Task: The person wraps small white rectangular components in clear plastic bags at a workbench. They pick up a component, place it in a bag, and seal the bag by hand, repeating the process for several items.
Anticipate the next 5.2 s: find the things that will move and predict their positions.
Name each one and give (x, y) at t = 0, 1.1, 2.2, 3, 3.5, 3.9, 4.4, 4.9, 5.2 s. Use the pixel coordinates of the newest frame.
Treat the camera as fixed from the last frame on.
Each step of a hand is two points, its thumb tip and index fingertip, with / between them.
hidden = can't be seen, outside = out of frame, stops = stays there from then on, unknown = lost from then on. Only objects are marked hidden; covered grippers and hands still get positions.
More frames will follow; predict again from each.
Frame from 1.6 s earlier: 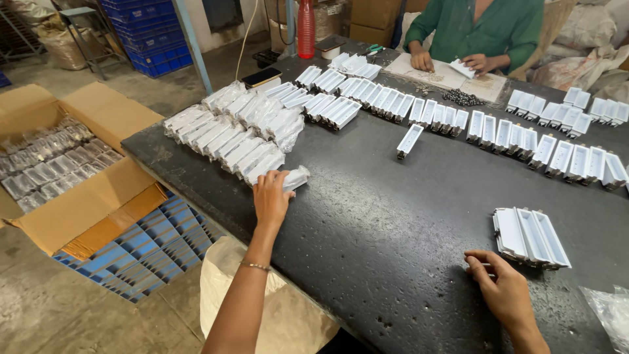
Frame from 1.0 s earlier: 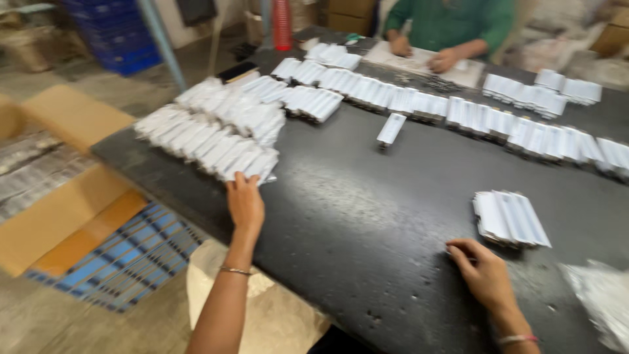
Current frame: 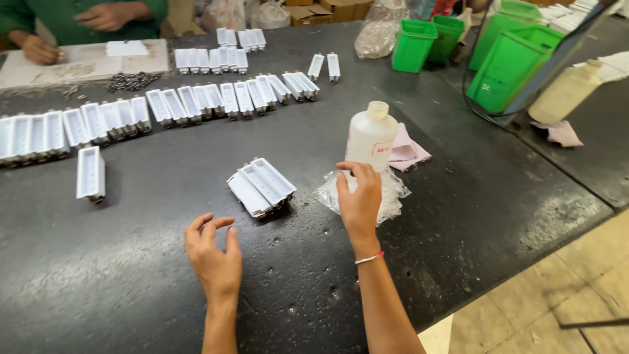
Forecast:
white plastic bottle with red print: (371, 144) (372, 152) (390, 147) (365, 149) (369, 154) stops
clear plastic bag: hidden hidden (337, 190) (248, 182) (242, 215) (290, 187) (240, 234) (235, 232) (203, 226)
left hand: (233, 231)/(230, 223) (317, 206)/(319, 187) (321, 179)/(315, 183) (216, 197)/(218, 201) (207, 222)/(211, 216) (186, 225)/(180, 223) (203, 227)/(210, 228) (180, 229)/(186, 234) (183, 229)/(181, 228)
right hand: (340, 175)/(341, 167) (353, 157)/(394, 129) (377, 147)/(418, 136) (346, 157)/(399, 122) (271, 206)/(273, 179) (310, 177)/(309, 184) (259, 201)/(252, 197) (274, 195)/(276, 193) (221, 253)/(214, 243)

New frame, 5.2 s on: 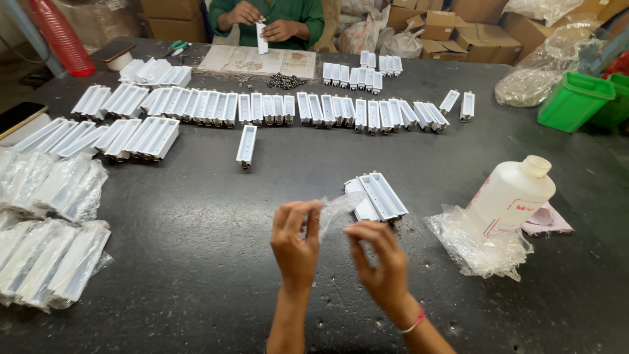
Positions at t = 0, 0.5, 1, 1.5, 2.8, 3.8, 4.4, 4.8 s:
clear plastic bag: (338, 210) (344, 209) (366, 196) (449, 223) (310, 240) (291, 242) (292, 242) (285, 243)
left hand: (320, 207)/(318, 205) (309, 210)/(313, 217) (335, 219)/(348, 193) (410, 284)/(445, 267) (275, 215)/(271, 219) (311, 226)/(297, 207) stops
right hand: (346, 238)/(347, 227) (351, 227)/(362, 201) (364, 227)/(361, 209) (389, 210)/(402, 202) (321, 274)/(322, 237) (357, 263)/(334, 256) (346, 236)/(341, 220) (334, 221)/(332, 220)

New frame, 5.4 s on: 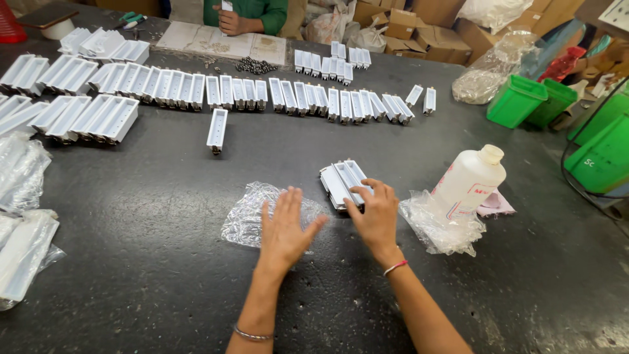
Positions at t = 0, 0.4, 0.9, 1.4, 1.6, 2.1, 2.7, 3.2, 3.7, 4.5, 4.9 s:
clear plastic bag: (265, 216) (265, 216) (265, 216) (255, 206) (257, 207) (230, 219) (239, 221) (264, 194) (283, 183) (300, 196) (299, 200)
white rectangular component: (360, 178) (358, 178) (360, 181) (384, 168) (334, 186) (314, 203) (309, 206) (305, 209) (305, 206) (293, 203) (287, 207)
left hand: (326, 219)/(296, 189) (305, 225)/(296, 197) (287, 205)/(287, 188) (280, 196)/(280, 184) (271, 193)/(274, 180) (269, 221)/(258, 220) (260, 217)/(264, 199) (277, 218)/(276, 180) (283, 212)/(301, 188) (315, 226)/(338, 203) (319, 232)/(338, 204)
right hand: (346, 201)/(353, 190) (354, 198)/(358, 187) (370, 206)/(371, 195) (390, 186)/(391, 188) (363, 192)/(359, 196) (341, 204)/(339, 209) (337, 205)/(334, 212) (330, 210)/(329, 218) (328, 208)/(324, 213) (312, 227)/(305, 226) (312, 237)/(306, 233)

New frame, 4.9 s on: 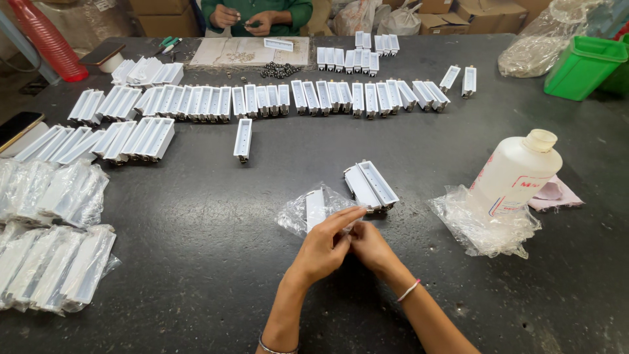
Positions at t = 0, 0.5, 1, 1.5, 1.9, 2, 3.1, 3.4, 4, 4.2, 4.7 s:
clear plastic bag: (313, 212) (321, 219) (321, 215) (321, 212) (297, 203) (286, 200) (333, 236) (327, 237) (337, 237) (337, 239) (336, 245)
white rectangular component: (316, 210) (317, 215) (314, 215) (310, 212) (287, 207) (277, 206) (340, 237) (341, 244) (345, 243) (345, 245) (338, 249)
left hand: (345, 238)/(364, 207) (281, 207)/(270, 197) (299, 211)/(284, 199) (312, 212)/(287, 192) (295, 203)/(286, 194) (281, 203)/(275, 194) (333, 217)/(327, 209) (299, 202)/(298, 203) (351, 227)/(342, 204) (341, 218)/(333, 205) (324, 213)/(316, 211)
right hand: (343, 239)/(337, 236) (364, 217)/(357, 217) (322, 233)/(325, 230) (324, 235)/(322, 224) (351, 209)/(347, 198) (338, 218)/(340, 202) (347, 214)/(342, 202) (344, 218)/(336, 206) (350, 212)/(346, 204) (347, 216)/(344, 205) (338, 225)/(336, 212)

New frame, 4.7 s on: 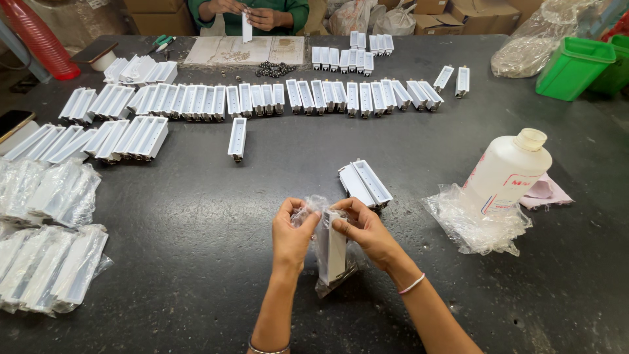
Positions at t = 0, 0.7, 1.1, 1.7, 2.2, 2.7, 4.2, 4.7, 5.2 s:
clear plastic bag: (331, 244) (338, 234) (335, 234) (336, 243) (333, 239) (332, 240) (353, 225) (349, 221) (344, 217)
white rectangular component: (333, 248) (338, 239) (335, 240) (334, 251) (330, 249) (329, 248) (348, 232) (343, 228) (339, 224)
left hand: (319, 212)/(311, 210) (335, 222)/(332, 201) (337, 215)/(325, 202) (343, 219)/(345, 207) (342, 218)/(340, 210) (339, 220)/(340, 205) (353, 229)/(355, 206) (346, 224)/(348, 208) (341, 221)/(341, 206)
right hand: (333, 224)/(331, 211) (345, 215)/(344, 204) (346, 216)/(344, 204) (349, 222)/(341, 211) (348, 217)/(345, 197) (364, 208)/(353, 205) (360, 213)/(356, 206) (359, 209)/(356, 201) (359, 213)/(356, 209)

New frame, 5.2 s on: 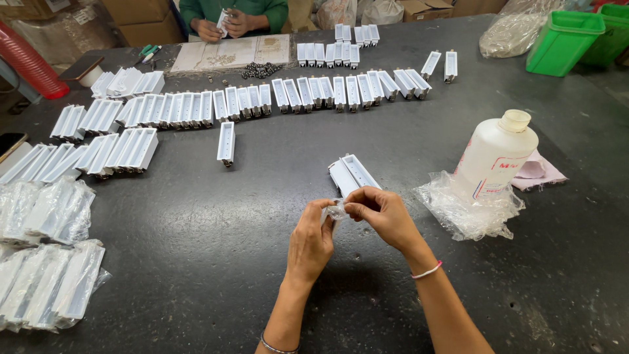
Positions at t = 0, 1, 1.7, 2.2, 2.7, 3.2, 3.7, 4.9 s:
white rectangular component: (329, 221) (338, 228) (325, 221) (325, 219) (331, 223) (342, 227) (337, 221) (341, 225)
left hand: (330, 218)/(329, 203) (343, 225)/(340, 207) (330, 215)/(327, 202) (333, 213)/(325, 199) (334, 218)/(333, 203) (339, 218)/(342, 206) (337, 215)/(337, 205) (345, 221)/(345, 208)
right hand: (348, 208)/(345, 205) (350, 214)/(346, 208) (344, 214)/(342, 200) (342, 207)/(342, 202) (346, 214)/(339, 198) (348, 210)/(347, 203) (353, 202)/(347, 198) (357, 218)/(348, 208)

